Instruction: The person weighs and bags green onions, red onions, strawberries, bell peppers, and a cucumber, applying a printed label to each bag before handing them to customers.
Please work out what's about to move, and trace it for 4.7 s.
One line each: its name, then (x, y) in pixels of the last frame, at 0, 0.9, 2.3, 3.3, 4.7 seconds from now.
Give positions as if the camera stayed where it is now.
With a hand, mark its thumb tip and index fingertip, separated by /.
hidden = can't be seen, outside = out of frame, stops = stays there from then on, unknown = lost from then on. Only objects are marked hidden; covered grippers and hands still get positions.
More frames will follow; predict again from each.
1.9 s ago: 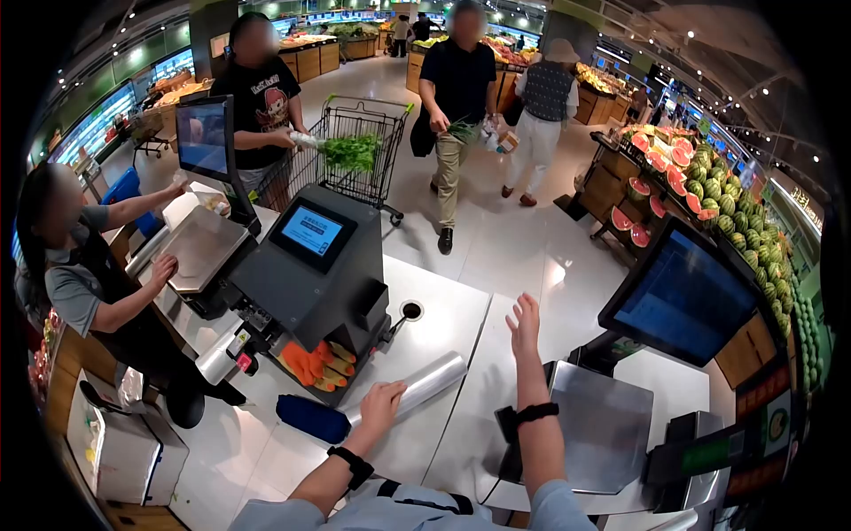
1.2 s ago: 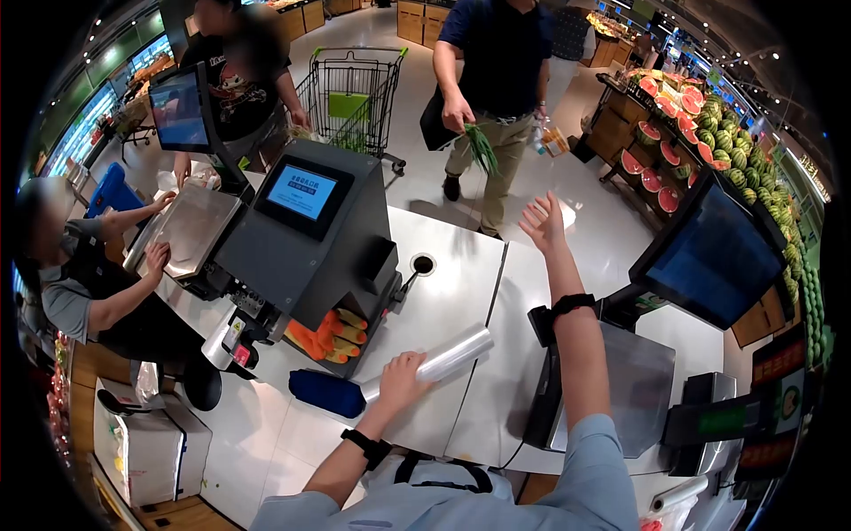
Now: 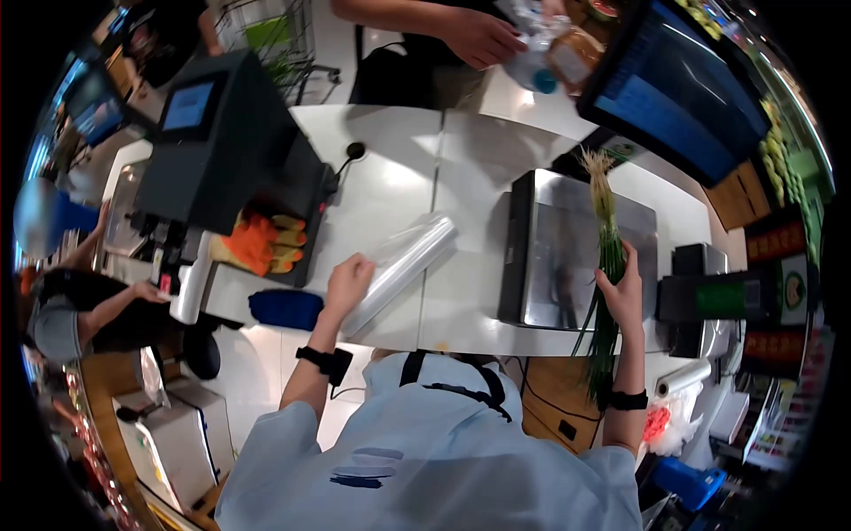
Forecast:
roll of clear plastic bags: (403, 269) (355, 231) (352, 204) (356, 221) (364, 274)
clear plastic bag: hidden (404, 263) (391, 279) (463, 348) (513, 342)
left hand: (375, 265)/(366, 267) (466, 308)/(458, 305) (375, 212)/(373, 185) (397, 196)/(393, 157) (458, 289)/(455, 305)
right hand: (598, 267)/(617, 234) (659, 207)/(666, 187) (441, 241)/(456, 229) (549, 410)/(554, 413) (594, 304)/(601, 269)

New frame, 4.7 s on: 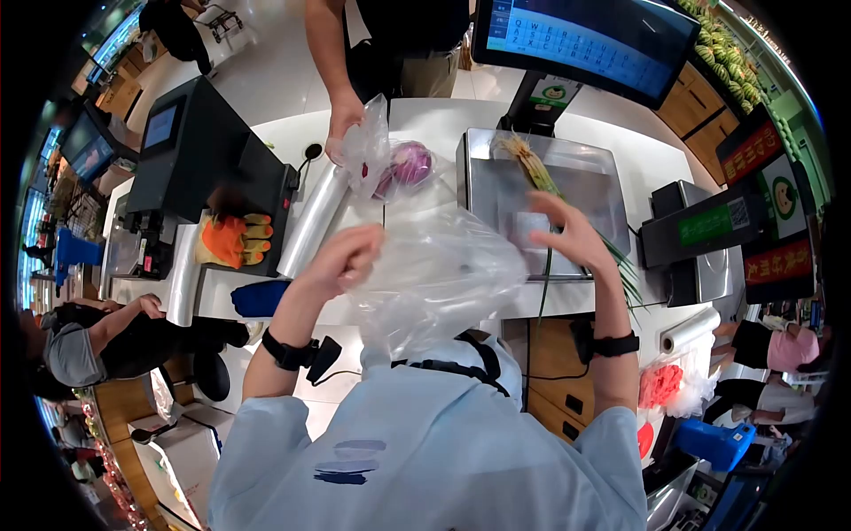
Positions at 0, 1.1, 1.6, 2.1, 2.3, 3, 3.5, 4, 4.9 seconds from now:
bunch of green onions: (565, 212) (527, 229) (434, 114) (427, 102) (396, 98) (365, 116) (395, 106) (402, 149) (509, 64)
clear plastic bag: (439, 276) (491, 198) (369, 106) (418, 218) (394, 171) (372, 164) (340, 129) (359, 107) (476, 9)
left hand: (371, 227)/(372, 244) (548, 260)/(573, 247) (291, 30)/(334, 16) (332, 76)/(358, 89) (305, 48)/(337, 57) outside outside (258, 104)/(267, 106) (424, 89)/(422, 59)
right hand: (530, 233)/(534, 197) (519, 196)/(506, 200) (497, 92)/(508, 107) (496, 154)/(478, 155) (520, 115)/(506, 117) (427, 62)/(392, 18) (352, 2)/outside outside outside

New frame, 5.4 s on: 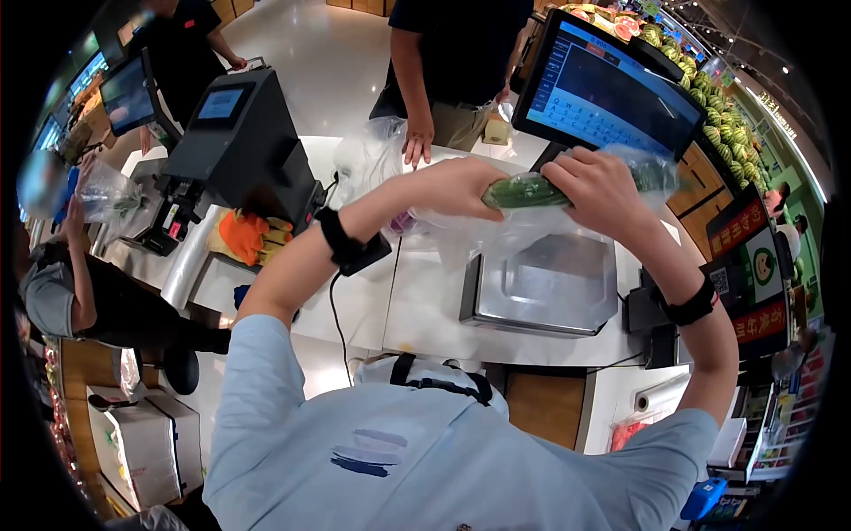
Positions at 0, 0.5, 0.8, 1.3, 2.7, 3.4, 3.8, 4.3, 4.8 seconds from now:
bunch of green onions: (529, 191) (554, 230) (595, 249) (618, 291) (567, 329) (537, 312) (482, 225) (463, 117) (470, 128)
clear plastic bag: (532, 206) (546, 237) (586, 261) (611, 286) (555, 336) (521, 318) (471, 229) (459, 115) (466, 126)
bag of red onions: (399, 212) (399, 212) (399, 212) (399, 212) (399, 212) (399, 212) (399, 212) (399, 212) (416, 193)
white printed label: hidden hidden hidden hidden (617, 339) (550, 319) (486, 232) (457, 105) (455, 111)
left hand: (499, 212)/(504, 193) (505, 245)/(519, 227) (556, 227)/(569, 214) (597, 276)/(599, 271) (558, 308)/(552, 303) (530, 297)/(529, 291) (463, 205)/(460, 193) (358, 168)/(326, 162) (416, 122)/(421, 137)
right hand: (558, 197)/(561, 172) (594, 225)/(591, 210) (610, 284)/(605, 254) (637, 295)/(649, 260) (624, 338)/(623, 340) (567, 296)/(577, 293) (490, 259)/(491, 248) (456, 130)/(461, 135) (455, 132)/(464, 137)

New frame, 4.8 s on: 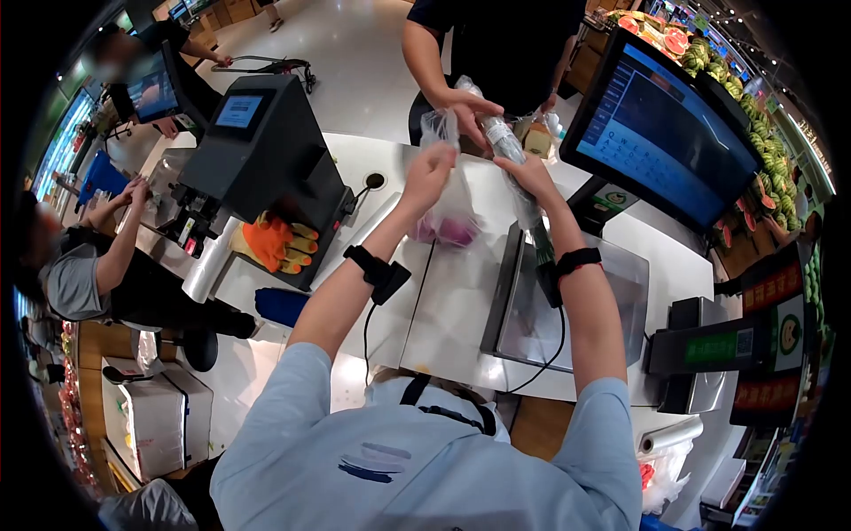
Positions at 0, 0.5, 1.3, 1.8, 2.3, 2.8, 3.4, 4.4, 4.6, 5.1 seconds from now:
bunch of green onions: (512, 157) (517, 182) (526, 235) stops
clear plastic bag: (508, 149) (515, 173) (528, 224) stops
bag of red onions: (448, 219) (483, 252) (609, 327) (598, 319) (601, 318) (601, 318) (609, 326) (666, 402) (645, 381) (623, 379)
left hand: (453, 147)/(457, 163) (553, 107)/(548, 136) (705, 216)/(701, 231) (644, 205)/(640, 198) (428, 223)/(377, 191) (630, 140)/(664, 119) (582, 285)/(584, 254) (644, 348)/(635, 346) (630, 307)/(613, 315) (599, 309)/(582, 319)
right hand: (495, 157)/(505, 161) (575, 188)/(573, 167) (696, 358)/(685, 347) (677, 359)/(668, 349) (685, 398)/(682, 389) (686, 413)/(684, 405) (652, 339)/(658, 315) (626, 429)/(646, 417) (646, 394)/(652, 388) (638, 386)/(640, 387)

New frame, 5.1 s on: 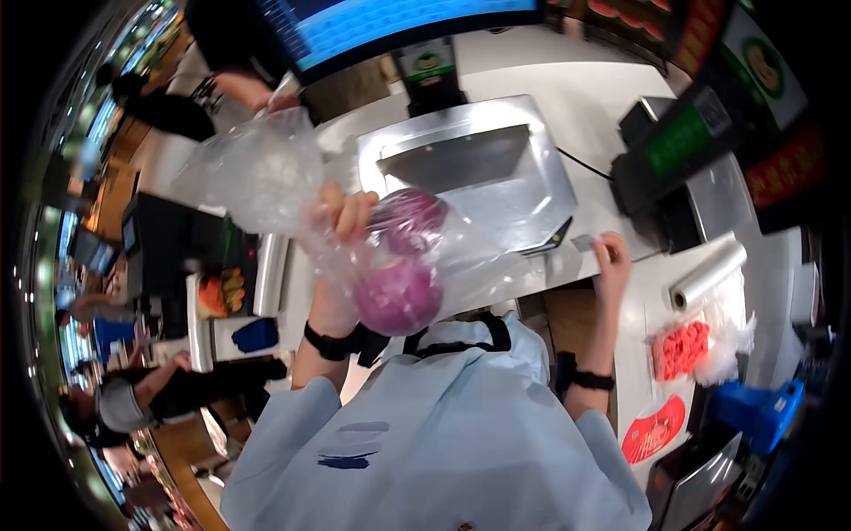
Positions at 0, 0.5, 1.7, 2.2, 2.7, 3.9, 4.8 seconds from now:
bag of red onions: (396, 259) (335, 251) (229, 324) (201, 313) (223, 293) (175, 344) (158, 326)
white printed label: (584, 243) (394, 273) hidden hidden hidden hidden hidden
left hand: (322, 197)/(326, 217) (267, 222)/(290, 234) (136, 286)/(137, 240) (230, 295)/(219, 278) (152, 277)/(170, 310) (143, 312)/(140, 305) (115, 285)/(121, 295)
right hand: (592, 239)/(597, 239) (397, 262)/(413, 250) (211, 301)/(208, 284) (193, 320)/(168, 310) (254, 307)/(254, 310) (167, 326)/(173, 332) (162, 313)/(169, 317)

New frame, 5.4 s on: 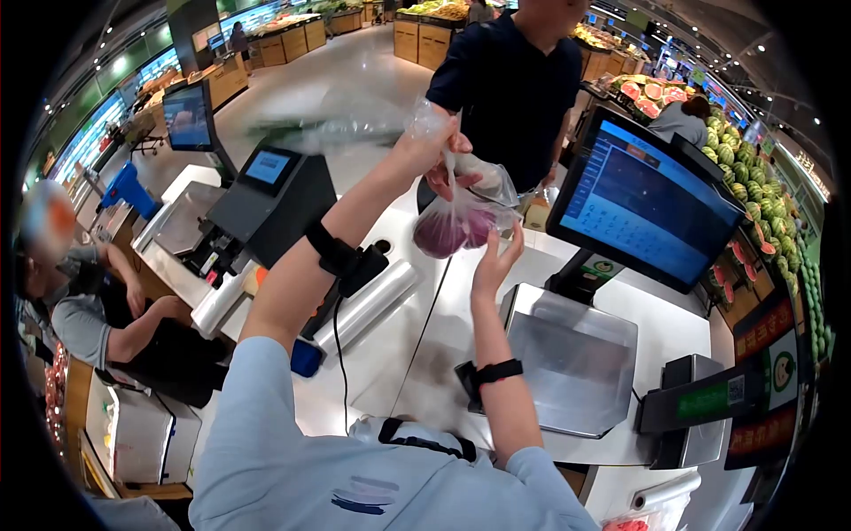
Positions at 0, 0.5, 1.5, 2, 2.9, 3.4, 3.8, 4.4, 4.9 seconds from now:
bag of red onions: (455, 219) (495, 139) (495, 139) (495, 139) hidden hidden hidden hidden hidden
left hand: (464, 118)/(458, 148) (464, 183)/(464, 162) (504, 378)/(510, 380) (514, 383)/(512, 387) (495, 362)/(496, 357) (469, 362)/(464, 342) (445, 379)/(440, 358) (416, 385)/(408, 364) (447, 368)/(445, 345)
right hand: (489, 227)/(503, 219) (501, 242)/(480, 236) (621, 408)/(625, 411) (635, 415)/(635, 424) (644, 381)/(647, 365) (653, 385)/(656, 372) (652, 391)/(650, 382) stops

